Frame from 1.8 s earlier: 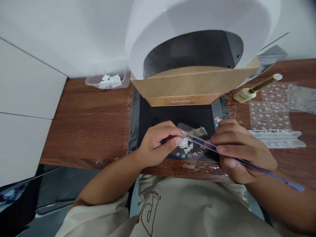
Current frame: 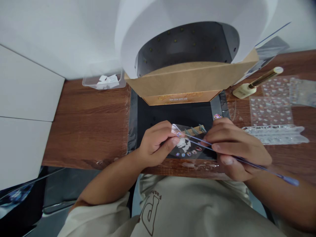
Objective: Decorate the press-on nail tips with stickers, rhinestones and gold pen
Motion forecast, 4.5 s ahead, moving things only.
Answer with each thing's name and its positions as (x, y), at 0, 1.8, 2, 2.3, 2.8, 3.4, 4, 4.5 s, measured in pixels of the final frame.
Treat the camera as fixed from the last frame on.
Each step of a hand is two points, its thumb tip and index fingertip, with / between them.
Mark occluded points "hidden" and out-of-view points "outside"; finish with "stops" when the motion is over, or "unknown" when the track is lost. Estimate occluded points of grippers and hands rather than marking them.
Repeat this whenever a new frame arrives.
purple tweezers: (240, 160) hidden (240, 156) (239, 154) (237, 149) (234, 144) (235, 142) (247, 157)
small clear sticker sheet with white print: (186, 143) (189, 149) (189, 149) (188, 149) (188, 148) (188, 146) (187, 145) (183, 141)
tiny purple nail sticker: (178, 134) hidden hidden hidden hidden hidden (180, 137) (186, 146)
left hand: (179, 141)/(185, 141) (181, 143)/(188, 142) (181, 143)/(188, 142) (181, 142)/(186, 141) (182, 141)/(185, 140) (182, 138)/(185, 139) (181, 138)/(184, 138) (178, 135)/(179, 137)

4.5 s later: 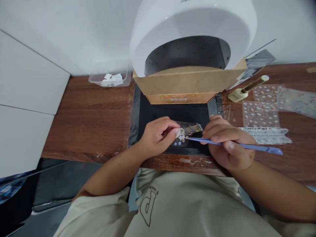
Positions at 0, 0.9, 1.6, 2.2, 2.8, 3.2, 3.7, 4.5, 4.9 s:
purple tweezers: (235, 145) (221, 137) (230, 126) (228, 126) (220, 129) (218, 132) (218, 131) stops
small clear sticker sheet with white print: (182, 135) (146, 124) (144, 122) stops
tiny purple nail sticker: (184, 138) (179, 135) (185, 127) (184, 129) (180, 133) stops
left hand: (177, 129)/(178, 132) (137, 114)/(135, 108) (168, 135)/(174, 139) (170, 135)/(170, 137) (169, 131)/(171, 131) (182, 141)/(180, 131) (180, 137)/(178, 130) stops
right hand: (225, 144)/(211, 144) (207, 134)/(205, 135) (218, 124)/(218, 123) (214, 124)/(214, 124) (203, 128)/(201, 130) stops

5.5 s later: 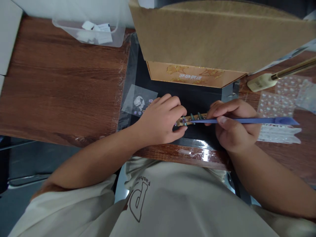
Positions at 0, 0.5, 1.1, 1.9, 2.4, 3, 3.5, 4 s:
purple tweezers: (243, 120) (243, 121) (243, 120) (244, 120) (253, 116) (266, 110) (273, 108) (274, 107)
left hand: (183, 125)/(182, 117) (183, 125)/(182, 117) (184, 125)/(182, 117) (179, 123)/(181, 124) (180, 123)/(180, 124) (179, 121)/(183, 122) (181, 119)/(184, 122) (181, 119)/(184, 122)

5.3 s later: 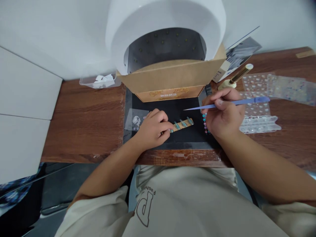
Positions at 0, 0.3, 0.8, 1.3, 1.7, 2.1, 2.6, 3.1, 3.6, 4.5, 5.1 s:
purple tweezers: (228, 104) (228, 103) (219, 107) (220, 106) (227, 116) (227, 150) (222, 136) (231, 133) (228, 132) (222, 138) (223, 138)
small clear sticker sheet with white print: (136, 120) (136, 120) (139, 120) (136, 115) (135, 125) (162, 120) (161, 113) (168, 124) (175, 132) (177, 128) (179, 125)
left hand: (168, 128)/(173, 130) (154, 117)/(157, 112) (143, 126)/(126, 114) (139, 123)/(129, 109) (125, 128)/(122, 128) (146, 131)/(145, 125) (165, 144)/(170, 134) (172, 156)/(175, 148) (174, 126)/(170, 124) (171, 129)/(175, 126) (172, 128)/(179, 126)
right hand: (217, 97)/(213, 102) (217, 96)/(214, 101) (208, 104)/(208, 105) (208, 103)/(208, 103) (219, 112)/(216, 116) (221, 152)/(209, 157) (211, 136)/(201, 138) (221, 130)/(209, 133) (215, 132)/(205, 134) (210, 145)/(200, 139) (209, 142)/(198, 138)

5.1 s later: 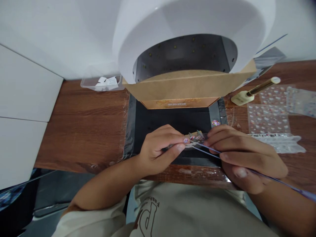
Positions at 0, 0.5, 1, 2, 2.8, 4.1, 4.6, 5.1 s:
purple tweezers: (253, 170) (253, 161) (253, 161) (250, 156) (249, 153) (252, 158) (253, 160) (246, 151)
small clear sticker sheet with white print: (192, 142) (192, 143) (192, 145) (193, 147) stops
left hand: (185, 147)/(193, 146) (184, 148)/(193, 147) (184, 149)/(193, 150) (184, 151)/(192, 151) stops
right hand: (232, 171)/(218, 165) (238, 165)/(221, 160) (240, 166)/(223, 159) (242, 162)/(225, 158) (244, 160)/(225, 156) (245, 164)/(225, 161) (242, 166)/(222, 160) (241, 157)/(224, 156)

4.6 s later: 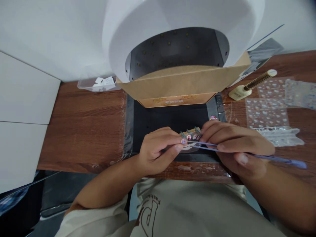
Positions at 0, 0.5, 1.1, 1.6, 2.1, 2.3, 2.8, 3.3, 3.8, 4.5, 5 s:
purple tweezers: (247, 153) (240, 145) (239, 142) (240, 139) (244, 146) (249, 149) (255, 152) (291, 153) (231, 133) (230, 131) (230, 129)
small clear sticker sheet with white print: (190, 144) (190, 145) (188, 145) (186, 143) (187, 140) (189, 143) (136, 121) (139, 125) stops
tiny purple nail sticker: (184, 141) (184, 141) (184, 141) (182, 137) (183, 141) (185, 145) (190, 143) (195, 143) (185, 138) stops
left hand: (183, 148)/(190, 147) (182, 149)/(190, 149) (182, 146)/(189, 147) (183, 142)/(184, 142) (183, 141)/(184, 142) (182, 140)/(184, 141) (127, 118)/(103, 104) (159, 133)/(156, 122) (186, 146)/(180, 132) stops
right hand: (237, 160)/(217, 155) (236, 151)/(219, 151) (235, 144)/(220, 145) (231, 139)/(217, 141) (231, 145)/(216, 147) (237, 150)/(221, 150) (235, 150)/(223, 152) (245, 145)/(232, 146) (215, 132)/(209, 136) (212, 132)/(207, 136) (212, 131)/(207, 134)

